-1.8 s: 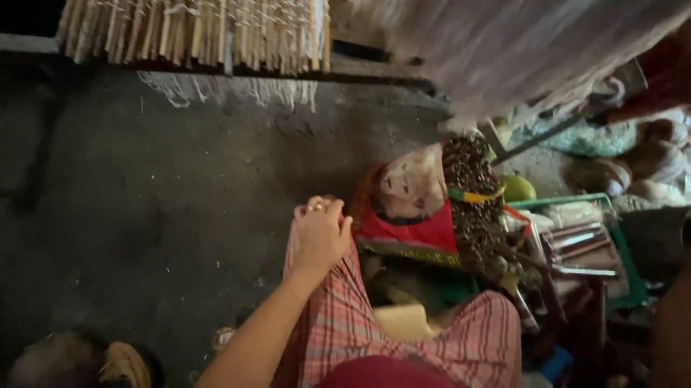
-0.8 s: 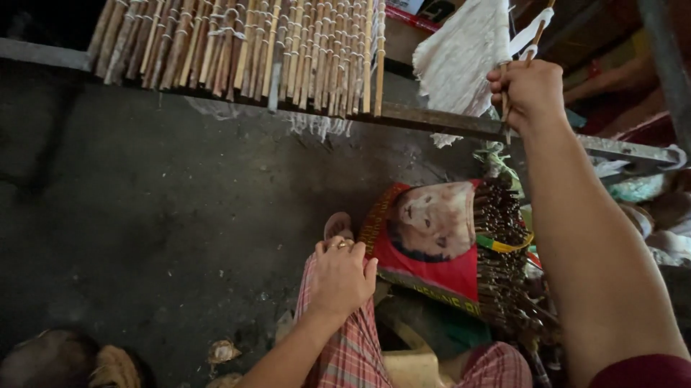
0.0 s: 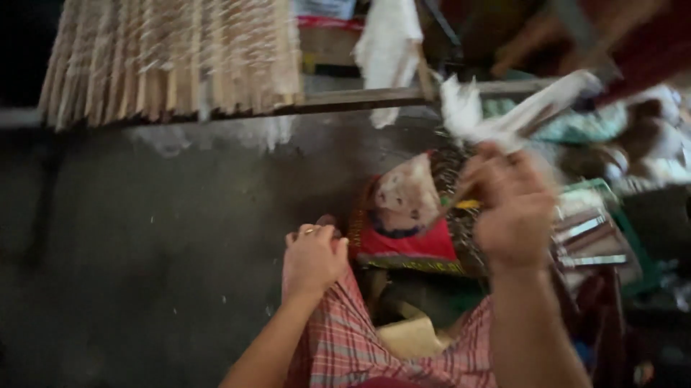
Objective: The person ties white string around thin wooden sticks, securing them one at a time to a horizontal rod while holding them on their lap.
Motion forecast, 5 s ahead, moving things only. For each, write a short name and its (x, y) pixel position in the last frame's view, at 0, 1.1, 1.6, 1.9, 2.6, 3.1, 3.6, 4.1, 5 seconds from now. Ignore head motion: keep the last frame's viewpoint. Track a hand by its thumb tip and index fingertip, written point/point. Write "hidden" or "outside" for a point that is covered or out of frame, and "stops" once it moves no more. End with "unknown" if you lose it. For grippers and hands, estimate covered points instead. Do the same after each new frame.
thin wooden stick: (507, 145) (497, 293) (441, 302) (480, 315) (443, 305) (438, 296) (428, 292) (414, 295) (425, 305)
small bunch of white strings: (475, 116) (492, 318) (468, 328) (471, 333) (444, 320) (439, 319) (435, 319) (419, 312) (427, 327)
left hand: (346, 241)/(333, 234) (314, 315)/(313, 307) (428, 317)/(401, 326) (467, 329)/(433, 330) (458, 321)/(402, 315) (454, 313)/(400, 305) (444, 306)/(393, 310) (434, 309)/(387, 311) (443, 318)/(395, 322)
right hand: (492, 162)/(478, 161) (667, 294)/(653, 276) (598, 278)/(595, 281) (476, 313)/(489, 276) (457, 317)/(455, 307) (467, 305)/(457, 310) (474, 316)/(469, 325) (439, 300)/(430, 291) (429, 317)/(429, 306)

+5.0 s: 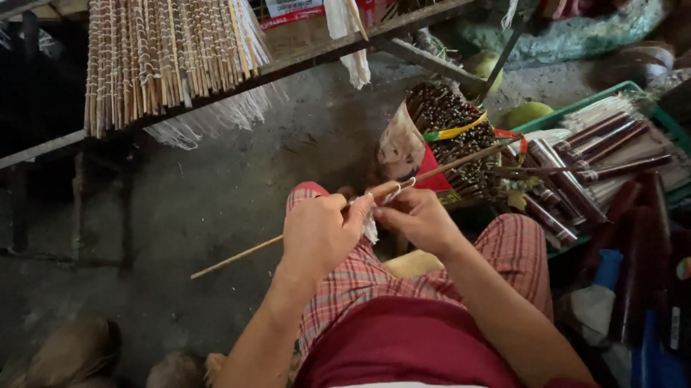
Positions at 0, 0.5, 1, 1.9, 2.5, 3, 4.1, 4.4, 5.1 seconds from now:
left hand: (371, 203)/(345, 220) (372, 204)/(349, 221) (374, 207)/(352, 224) (374, 203)/(345, 219) (382, 203)/(347, 224) (390, 205)/(351, 223) (374, 201)/(346, 226) (377, 204)/(349, 228) (384, 203)/(352, 226)
right hand: (373, 212)/(373, 204) (379, 204)/(382, 212) (386, 208)/(383, 202) (390, 206)/(390, 203) (396, 195)/(395, 198) (383, 214)/(384, 212) (385, 215)/(387, 213) (384, 214)/(384, 215) (397, 196)/(397, 206)

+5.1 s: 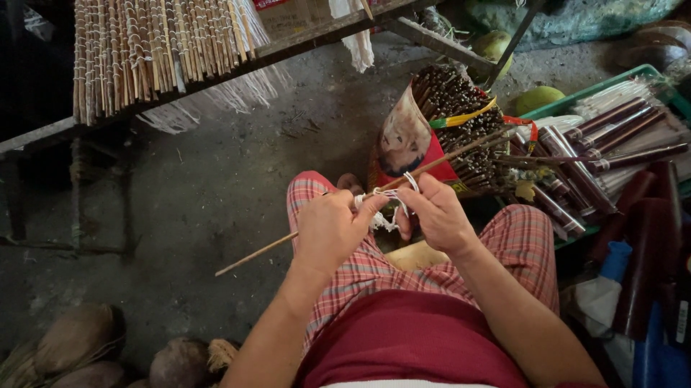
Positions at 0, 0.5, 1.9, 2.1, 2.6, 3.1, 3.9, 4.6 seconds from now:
thin wooden stick: (369, 195) (364, 196) (367, 195) (368, 195) (361, 193) (365, 194) (360, 195) (355, 197)
left hand: (385, 198)/(351, 220) (379, 196)/(350, 217) (380, 200)/(350, 221) (378, 198)/(350, 220) (371, 195)/(345, 215) (376, 195)/(349, 216) (368, 197)/(347, 214) (360, 202)/(344, 192)
right hand: (398, 190)/(398, 200) (409, 181)/(406, 180) (386, 208)/(384, 202) (389, 206)/(387, 202) (407, 184)/(404, 191) (389, 206)/(387, 206) (405, 186)/(403, 191) (426, 173)/(416, 181)

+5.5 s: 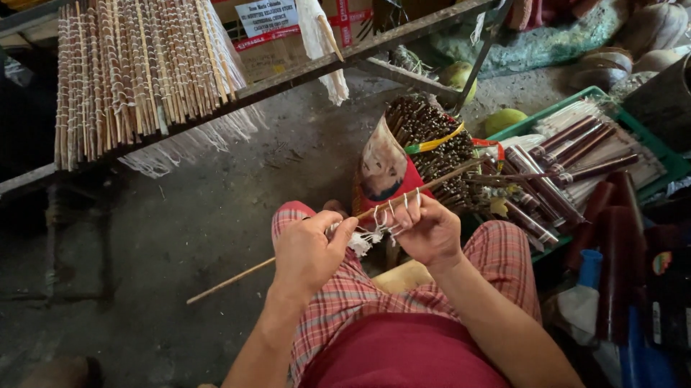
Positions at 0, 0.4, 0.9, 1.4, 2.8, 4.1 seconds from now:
thin wooden stick: (343, 222) (342, 224) (326, 216) (311, 197) (312, 205) (321, 216)
small bunch of white strings: (362, 238) (365, 245) (345, 233) (337, 220) (335, 226) (340, 238)
left hand: (356, 224)/(346, 226) (355, 225)/(344, 231) (336, 216)/(327, 225) (320, 196)/(309, 209) (327, 203)/(314, 215) (337, 216)/(320, 229)
right hand: (422, 211)/(417, 220) (431, 205)/(424, 212) (441, 197)/(432, 204) (431, 213)/(429, 223) (367, 243)/(362, 231) (387, 200)/(388, 182)

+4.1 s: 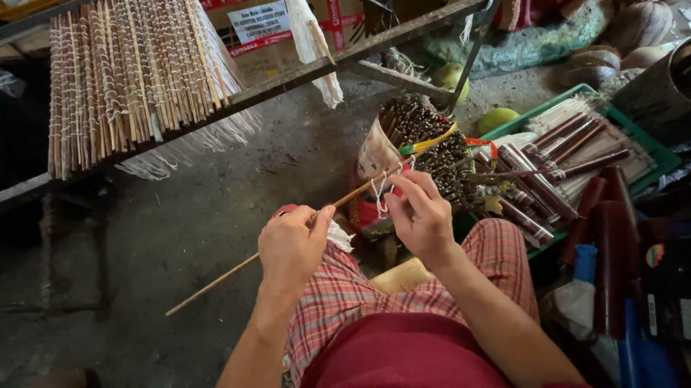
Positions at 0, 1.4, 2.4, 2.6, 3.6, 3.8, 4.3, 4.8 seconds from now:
thin wooden stick: (318, 213) (342, 210) (344, 209) (349, 209) (345, 208) stops
small bunch of white strings: (338, 234) (342, 232) (343, 232) (351, 238) (345, 231) (340, 228) (343, 231) (340, 236)
left hand: (334, 212)/(319, 227) (336, 217)/(319, 235) (335, 215)/(321, 236) (337, 215)/(323, 235) (328, 221)/(319, 235) (334, 220)/(316, 233) (341, 221)/(311, 239) (336, 221)/(312, 239)
right hand: (383, 195)/(384, 177) (349, 216)/(345, 205) (365, 206)/(359, 209) (346, 234)/(344, 222) (372, 212)/(366, 210) (369, 212)/(363, 210) (366, 212)/(361, 210) (383, 200)/(378, 201)

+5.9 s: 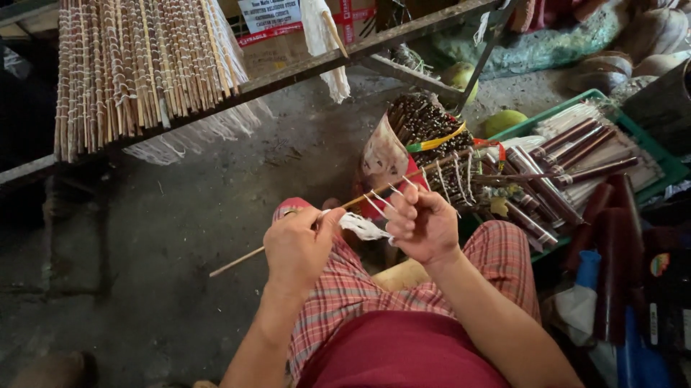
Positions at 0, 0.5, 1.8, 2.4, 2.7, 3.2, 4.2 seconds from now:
thin wooden stick: (351, 203) (343, 195) (350, 188) (352, 194) (368, 198) (385, 187) (397, 179)
small bunch of white strings: (363, 223) (354, 231) (334, 224) (339, 228) (346, 227) (350, 226) (341, 226)
left hand: (348, 212)/(322, 231) (345, 205)/(324, 218) (334, 204)/(321, 208) (340, 209)/(328, 214) (345, 216)/(337, 210) (336, 217)/(314, 234) (343, 216)/(318, 241)
right hand: (424, 196)/(416, 204) (417, 216)/(415, 224) (365, 226)/(356, 208) (363, 220)/(358, 197) (357, 202)/(358, 220) (371, 197)/(372, 206) (363, 209)/(354, 217)

